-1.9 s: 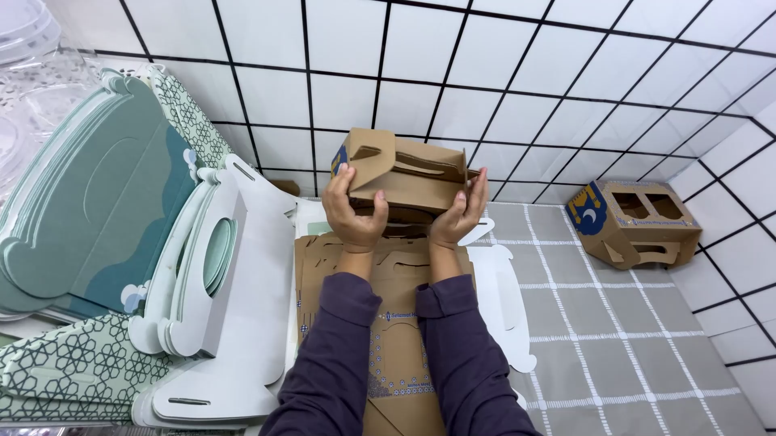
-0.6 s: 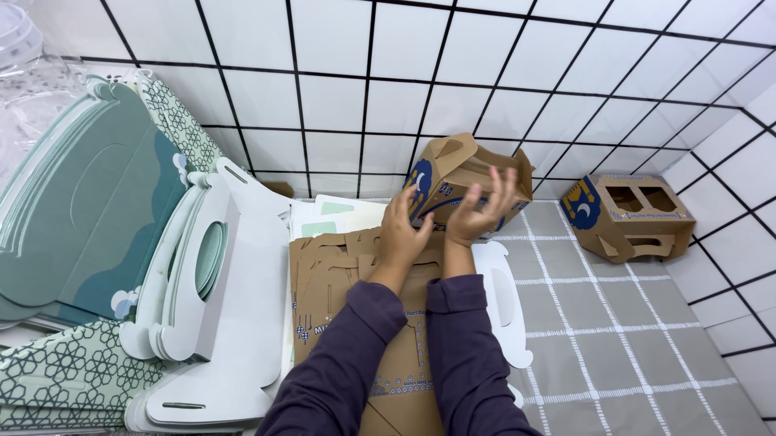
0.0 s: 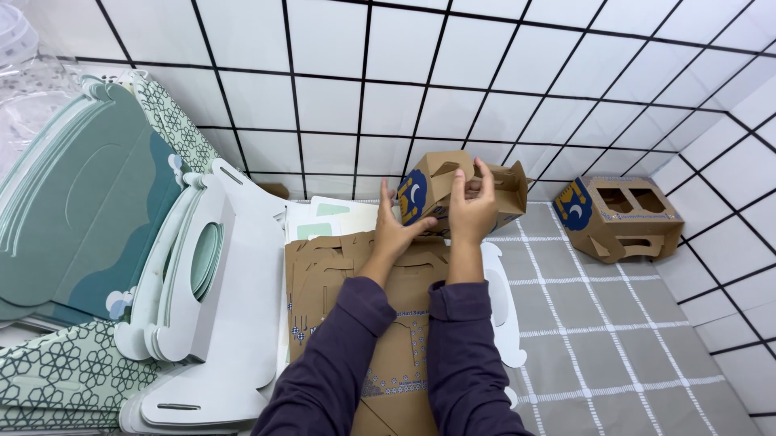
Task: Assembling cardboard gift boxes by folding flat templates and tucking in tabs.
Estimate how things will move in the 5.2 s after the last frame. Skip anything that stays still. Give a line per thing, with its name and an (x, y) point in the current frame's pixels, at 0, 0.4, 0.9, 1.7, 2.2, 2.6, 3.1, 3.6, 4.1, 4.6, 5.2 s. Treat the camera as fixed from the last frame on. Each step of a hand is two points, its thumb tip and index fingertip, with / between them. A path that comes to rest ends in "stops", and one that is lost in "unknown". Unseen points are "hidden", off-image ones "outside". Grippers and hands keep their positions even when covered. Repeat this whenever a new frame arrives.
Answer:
brown cardboard gift box with blue moon print: (463, 194) (473, 204) (495, 209) (652, 185) (666, 190) stops
brown foldable gift box with mosque print: (398, 345) (398, 345) (398, 345) (398, 345) (398, 345) (398, 345) (405, 341) (402, 341) (393, 308) (390, 312) (396, 328)
stack of flat brown cardboard templates: (386, 329) (386, 329) (386, 329) (386, 329) (386, 329) (386, 329) (388, 330) (388, 329) (389, 315) stops
left hand: (437, 220)/(382, 178) (434, 214)/(383, 182) (445, 238)/(402, 184) (440, 230)/(405, 189) (443, 227)/(406, 191) (413, 207)/(396, 191) (378, 198)/(381, 191) (402, 197)/(394, 184) (415, 235)/(403, 213) (340, 268)/(295, 252) (341, 291)/(301, 281)
right hand: (460, 175)/(476, 161) (471, 185)/(478, 201) (496, 197)/(500, 191) (628, 208)/(644, 191) (582, 211)/(605, 192) (564, 207)/(580, 192) (403, 223)/(401, 226) (398, 227)/(403, 229) (414, 186)/(417, 187) (443, 246)/(463, 250) (445, 276)/(469, 279)

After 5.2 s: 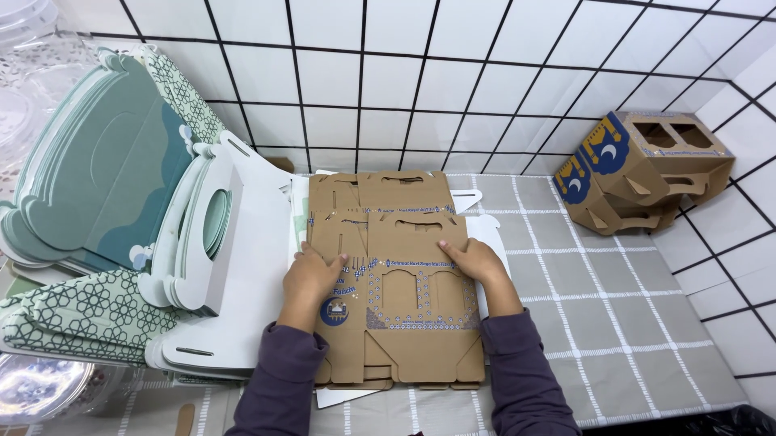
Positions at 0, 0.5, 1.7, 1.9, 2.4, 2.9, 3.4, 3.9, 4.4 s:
brown foldable gift box with mosque print: (394, 293) (389, 277) (382, 246) (383, 246) (384, 245) (383, 242) (385, 227) stops
stack of flat brown cardboard templates: (390, 279) (387, 269) (384, 264) (386, 263) (385, 253) (383, 238) (384, 230) stops
left hand: (341, 255)/(304, 247) (338, 245)/(303, 231) (376, 307)/(391, 267) (379, 333)/(388, 267) (369, 352)/(382, 281) (353, 305)/(365, 266) (356, 300)/(362, 251) (356, 301)/(305, 245) (344, 284)/(303, 254)
right hand: (439, 242)/(464, 247) (437, 225)/(459, 227) (426, 218)/(424, 210) (405, 301)/(400, 242) (434, 351)/(403, 289) (429, 319)/(406, 278) (429, 303)/(426, 252) (445, 253)/(467, 232) (440, 238)/(458, 227)

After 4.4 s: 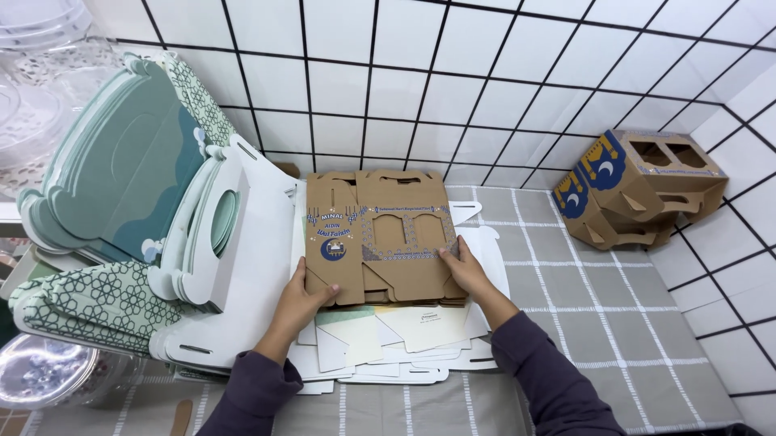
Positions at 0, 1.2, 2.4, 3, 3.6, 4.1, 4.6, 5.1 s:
brown foldable gift box with mosque print: (383, 236) (381, 233) (380, 237) (371, 227) (406, 198) (483, 188) (495, 170) (403, 213)
left hand: (344, 290)/(305, 259) (292, 197)/(289, 186) (306, 205)/(303, 203) (291, 188)/(293, 181) (346, 200)/(379, 172) (298, 194)/(326, 154) (296, 186)/(302, 156) (306, 181)/(307, 155)
right hand: (439, 249)/(458, 239) (437, 222)/(452, 212) (446, 216)/(450, 210) (447, 215)/(442, 212) (396, 329)/(404, 215) (536, 235)/(540, 201) (604, 274)/(651, 256) (500, 213)/(534, 192)

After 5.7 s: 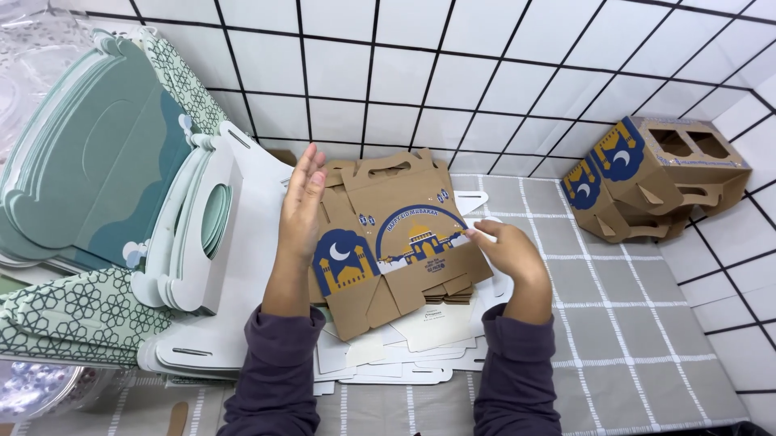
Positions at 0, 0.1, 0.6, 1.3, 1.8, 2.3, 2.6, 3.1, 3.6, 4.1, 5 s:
brown foldable gift box with mosque print: (390, 242) (391, 242) (389, 228) (384, 223) (388, 222) (385, 222) (385, 219) (390, 214) (381, 203) stops
left hand: (318, 173)/(310, 146) (319, 174)/(312, 145) (328, 173)/(309, 145) (346, 221)/(334, 196) (342, 218)/(332, 193) (312, 204)/(304, 186) (316, 204)/(293, 187) (313, 202)/(298, 190) (321, 203)/(305, 191) (337, 208)/(298, 175) (339, 245)/(313, 204)
right hand: (472, 234)/(475, 226) (449, 245)/(455, 227) (363, 275)/(385, 216) (425, 224)/(425, 215) (451, 241)/(469, 228) (446, 242)/(464, 225) (447, 249)/(464, 221) (435, 268)/(462, 217) (429, 268)/(452, 220) (440, 255)/(449, 223) (444, 257)/(428, 235)

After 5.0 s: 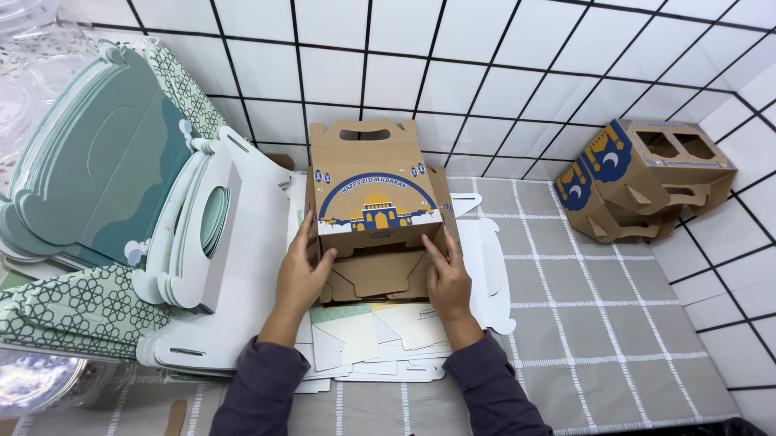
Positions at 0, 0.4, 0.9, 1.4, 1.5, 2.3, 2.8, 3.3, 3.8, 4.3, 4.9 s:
brown foldable gift box with mosque print: (376, 206) (372, 209) (373, 208) (363, 208) (365, 212) (374, 208) (378, 200) (387, 214) (387, 217) (390, 215) (398, 215)
left hand: (334, 250)/(309, 210) (330, 251)/(314, 248) (329, 260)/(312, 244) (331, 250)/(296, 232) (332, 251)/(298, 231) (338, 258)/(340, 247) (361, 279)/(324, 240) (359, 264)/(317, 232) (354, 264)/(316, 237) (368, 275)/(320, 228) (355, 270)/(319, 237)
right hand: (439, 262)/(423, 240) (429, 263)/(420, 238) (388, 277)/(418, 234) (433, 271)/(433, 238) (443, 265)/(425, 247) (389, 296)/(398, 250) (412, 265)/(455, 225) (408, 262)/(452, 240) (406, 264)/(455, 241) (401, 272)/(463, 232) (430, 263)/(466, 241)

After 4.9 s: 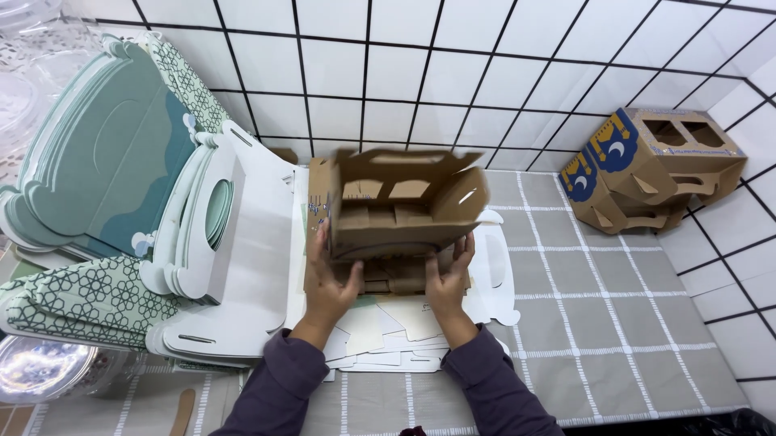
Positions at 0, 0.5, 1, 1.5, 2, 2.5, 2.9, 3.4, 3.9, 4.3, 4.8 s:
left hand: (358, 263)/(321, 231) (350, 255)/(311, 217) (340, 236)/(296, 196) (340, 193)/(325, 188) (345, 191)/(336, 158) (343, 197)/(331, 202) (355, 201)/(349, 201) (356, 223)/(323, 140) (356, 232)/(346, 190) (362, 232)/(355, 193) (367, 234)/(362, 195)
right hand: (433, 256)/(469, 234) (431, 253)/(464, 226) (450, 227)/(491, 176) (451, 199)/(477, 183) (448, 198)/(466, 157) (442, 196)/(463, 168) (391, 195)/(389, 166) (367, 201)/(373, 196) (369, 208)/(371, 202) (375, 207)/(376, 199) (380, 207)/(376, 174)

